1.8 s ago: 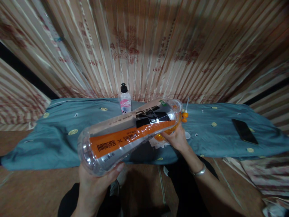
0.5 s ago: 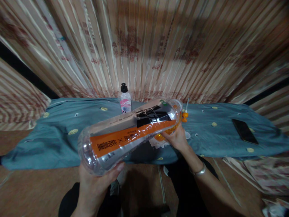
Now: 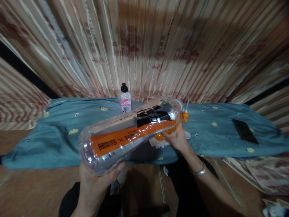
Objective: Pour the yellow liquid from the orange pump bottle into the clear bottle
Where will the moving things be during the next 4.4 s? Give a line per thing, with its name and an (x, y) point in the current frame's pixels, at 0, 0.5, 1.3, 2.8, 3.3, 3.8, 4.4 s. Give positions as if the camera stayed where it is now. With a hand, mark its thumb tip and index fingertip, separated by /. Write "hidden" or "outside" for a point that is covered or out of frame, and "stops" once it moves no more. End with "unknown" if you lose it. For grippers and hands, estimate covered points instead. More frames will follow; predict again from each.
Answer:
large clear plastic bottle with orange and black label: (129, 134) (130, 134) (134, 135) (142, 139) (135, 140) (132, 140) (131, 138)
left hand: (125, 155)/(114, 141) (127, 155)/(116, 142) (124, 155)/(107, 141) unknown

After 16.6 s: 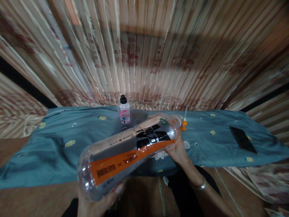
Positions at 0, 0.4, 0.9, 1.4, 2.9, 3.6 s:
left hand: (121, 176)/(108, 163) (121, 176)/(107, 163) (122, 175)/(109, 162) (122, 175)/(108, 161) (120, 175)/(104, 160) (121, 176)/(104, 158)

